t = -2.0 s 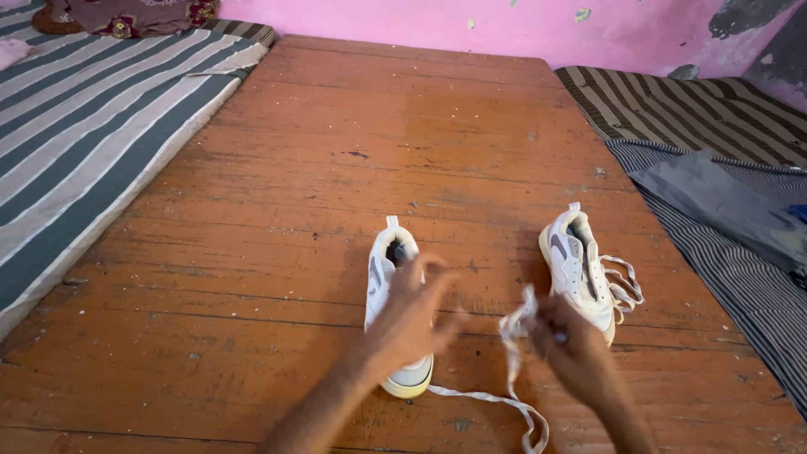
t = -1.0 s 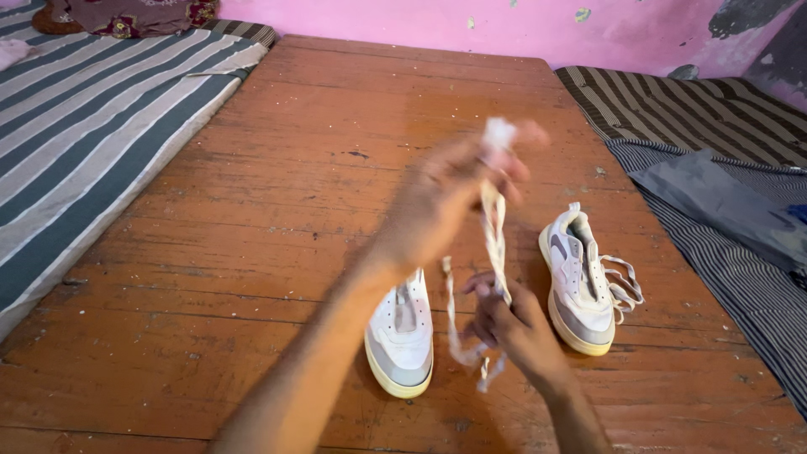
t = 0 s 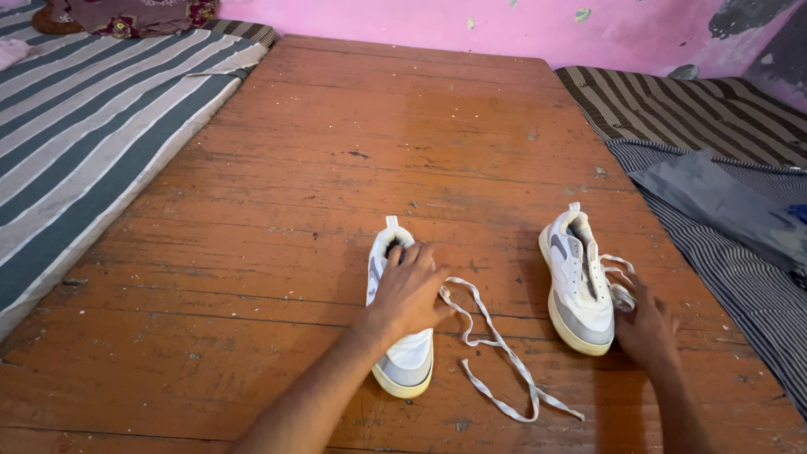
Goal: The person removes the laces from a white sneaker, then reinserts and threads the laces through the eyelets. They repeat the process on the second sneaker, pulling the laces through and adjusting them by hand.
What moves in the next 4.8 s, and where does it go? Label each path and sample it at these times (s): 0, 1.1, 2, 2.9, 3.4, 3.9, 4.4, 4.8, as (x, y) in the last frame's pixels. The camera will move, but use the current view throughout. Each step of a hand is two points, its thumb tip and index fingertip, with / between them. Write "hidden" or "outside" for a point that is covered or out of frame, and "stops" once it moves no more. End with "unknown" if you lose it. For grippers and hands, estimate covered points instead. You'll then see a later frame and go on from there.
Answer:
white sneaker with yellow sole: (398, 311) (364, 291) (368, 289) (310, 232) (236, 225) (230, 232) stops
white shoelace: (619, 282) (488, 288) (464, 299) (464, 299) (464, 299) (463, 299) (466, 289) (469, 322)
left hand: (446, 305)/(450, 270) (449, 270)/(436, 234) (383, 337)/(320, 285) (329, 272)/(299, 234) (254, 264)/(223, 226) (436, 319)/(415, 311) (468, 254)/(473, 234) (503, 269)/(519, 246)
right hand: (618, 312)/(624, 277) (523, 300)/(525, 294) (554, 327)/(629, 303) (556, 330)/(610, 303) (556, 330)/(610, 304) (554, 329)/(608, 302) (544, 325)/(578, 285) (502, 280)/(471, 277)

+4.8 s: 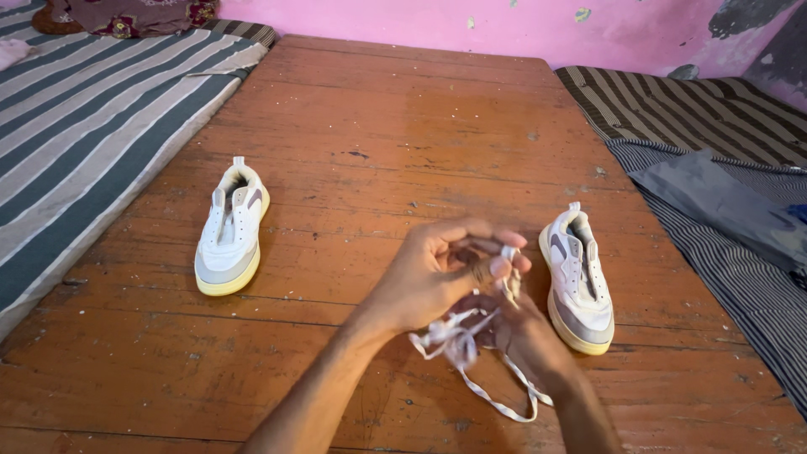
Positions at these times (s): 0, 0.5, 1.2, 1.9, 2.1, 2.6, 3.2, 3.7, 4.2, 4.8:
white shoelace: (514, 376) (514, 376) (514, 376) (496, 368) (459, 331) (432, 311) (350, 241) (226, 141) (211, 202) (233, 198)
white shoelace: (469, 322) (561, 265) (553, 329) (520, 283) (529, 300) (529, 300) (529, 300) (529, 300) (527, 303) (501, 285)
left hand: (504, 268)/(519, 246) (514, 329)/(523, 337) (468, 227)/(473, 239) (456, 357)/(458, 352) (434, 284)/(444, 300) (427, 296)/(436, 301) (315, 178)/(320, 201) (203, 89)/(196, 93) (275, 223)/(275, 190) (496, 317)/(504, 272)
right hand: (502, 280)/(471, 277) (663, 229)/(636, 195) (795, 242)/(712, 239) (539, 325)/(542, 369) (503, 343)/(497, 346) (428, 328)/(426, 317) (511, 360)/(504, 351) (503, 373)/(502, 357) (523, 359)/(523, 344) (503, 291)/(493, 283)

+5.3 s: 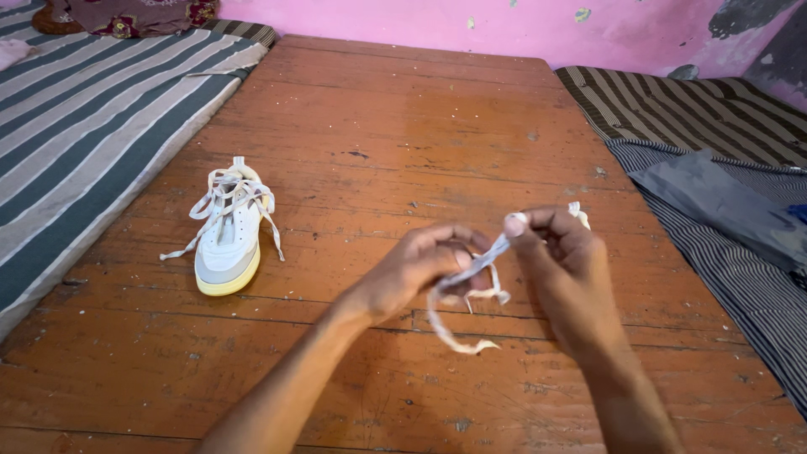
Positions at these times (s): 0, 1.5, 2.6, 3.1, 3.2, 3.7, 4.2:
white sneaker with yellow sole: (579, 218) (579, 218) (479, 292) (456, 313) stops
white shoelace: (473, 275) (492, 213) (394, 297) (406, 344) (437, 361) (481, 278) (493, 247)
left hand: (472, 267)/(487, 257) (220, 196)/(230, 217) (306, 215)/(314, 230) (266, 175)/(272, 200) (249, 165)/(257, 194) (388, 206)/(405, 220) (439, 253)/(439, 261)
right hand: (517, 235)/(511, 236) (763, 220)/(748, 252) (452, 324)/(513, 284) (522, 309)/(512, 316) (601, 246)/(584, 259) (554, 259)/(557, 252) (513, 240)/(500, 234)

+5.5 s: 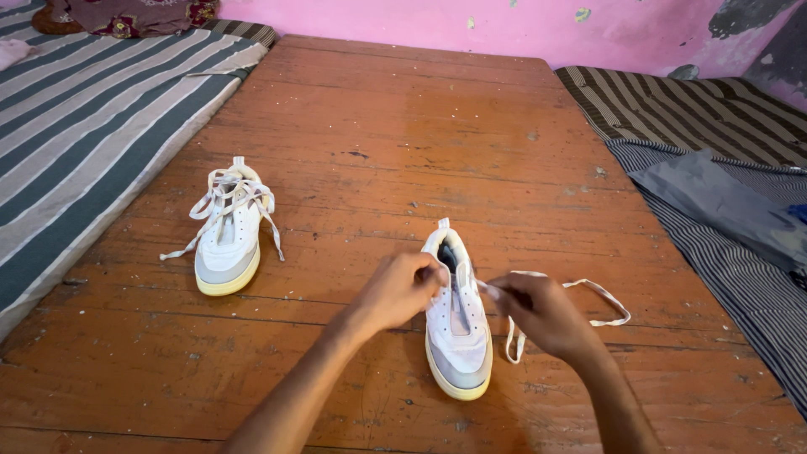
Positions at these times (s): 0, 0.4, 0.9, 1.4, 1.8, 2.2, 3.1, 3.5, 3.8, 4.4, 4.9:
white sneaker with yellow sole: (455, 313) (457, 312) (458, 312) (457, 312) (456, 312) (455, 309) (456, 299) (455, 299) (455, 297) (457, 269) (469, 280)
left hand: (444, 276)/(443, 285) (453, 305)/(451, 278) (452, 312)/(452, 299) (457, 326)/(456, 313) (460, 336)/(464, 322) (455, 334)/(463, 321) (460, 305)/(458, 286) (465, 308)/(461, 286) (462, 312)/(462, 287) (474, 305)/(480, 272) (476, 297)/(468, 274)
right hand: (491, 297)/(486, 293) (494, 325)/(492, 319) (490, 332)/(486, 323) (490, 337)/(490, 327) (485, 337)/(488, 329) (485, 336)/(481, 331) (488, 325)/(496, 306) (489, 319)/(489, 300) (484, 322)/(490, 302) (496, 303)/(510, 290) (495, 311)/(514, 275)

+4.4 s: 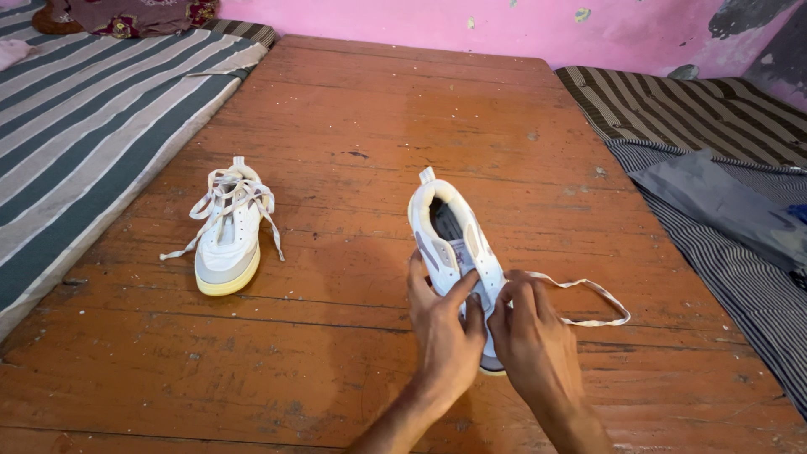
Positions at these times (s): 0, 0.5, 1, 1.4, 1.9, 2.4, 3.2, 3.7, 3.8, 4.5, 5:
white sneaker with yellow sole: (458, 269) (470, 280) (463, 278) (462, 274) (431, 306) (425, 321) (425, 321) (425, 318) (425, 318) (425, 317) (424, 310)
white shoelace: (567, 285) (573, 286) (573, 286) (573, 286) (550, 287) (536, 300) (536, 298) (536, 298) (536, 298) (536, 297) (540, 292)
left hand: (475, 305)/(481, 272) (476, 297)/(469, 274) (478, 303)/(475, 291) (462, 293)/(458, 281) (444, 330)/(436, 305) (436, 331)/(433, 316) (441, 336)/(435, 323) (432, 321)/(433, 309) (431, 322)/(433, 308) (426, 321)/(432, 309) (419, 307)/(418, 267)
right hand: (496, 303)/(511, 290) (495, 311)/(515, 275) (491, 311)/(497, 293) (485, 309)/(519, 276) (460, 304)/(465, 298) (433, 281)/(451, 306) (453, 284)/(453, 299) (455, 287)/(458, 299) (454, 283)/(458, 300) (444, 288)/(455, 300) (434, 338)/(456, 303)

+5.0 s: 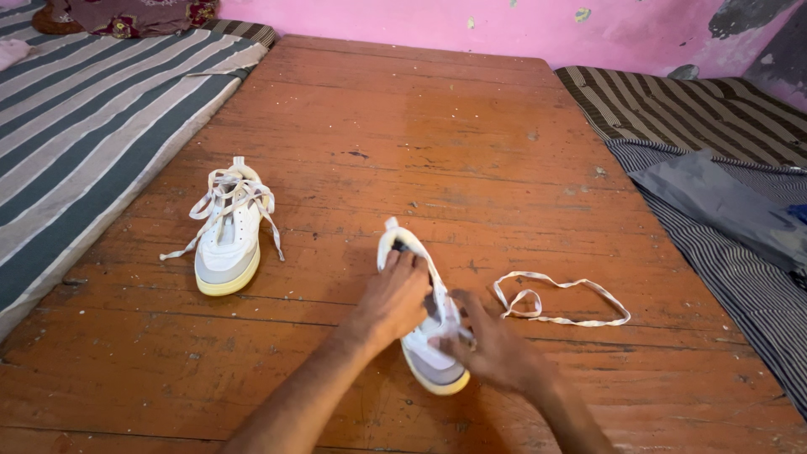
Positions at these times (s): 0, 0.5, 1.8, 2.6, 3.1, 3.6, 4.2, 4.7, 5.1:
white sneaker with yellow sole: (424, 310) (466, 275) (485, 303) (548, 295) (549, 304) (521, 331) (508, 331) (518, 311) (530, 308)
white shoelace: (536, 300) (536, 300) (458, 264) (510, 311) (473, 307) (492, 263) (480, 276) (480, 272) (486, 281)
left hand: (419, 307)/(418, 268) (432, 253)/(425, 262) (437, 272)/(446, 284) (430, 410)/(428, 428) (366, 315)/(375, 338) (470, 254)/(473, 250) (464, 319)/(464, 311) (441, 334)/(445, 310) (445, 365)/(434, 376)
right hand: (434, 339)/(456, 303) (498, 282)/(558, 248) (535, 281)/(506, 249) (623, 274)/(588, 232) (625, 287)/(587, 236) (608, 283)/(546, 248) (583, 274)/(533, 251) (594, 275)/(552, 244) (602, 275)/(567, 243)

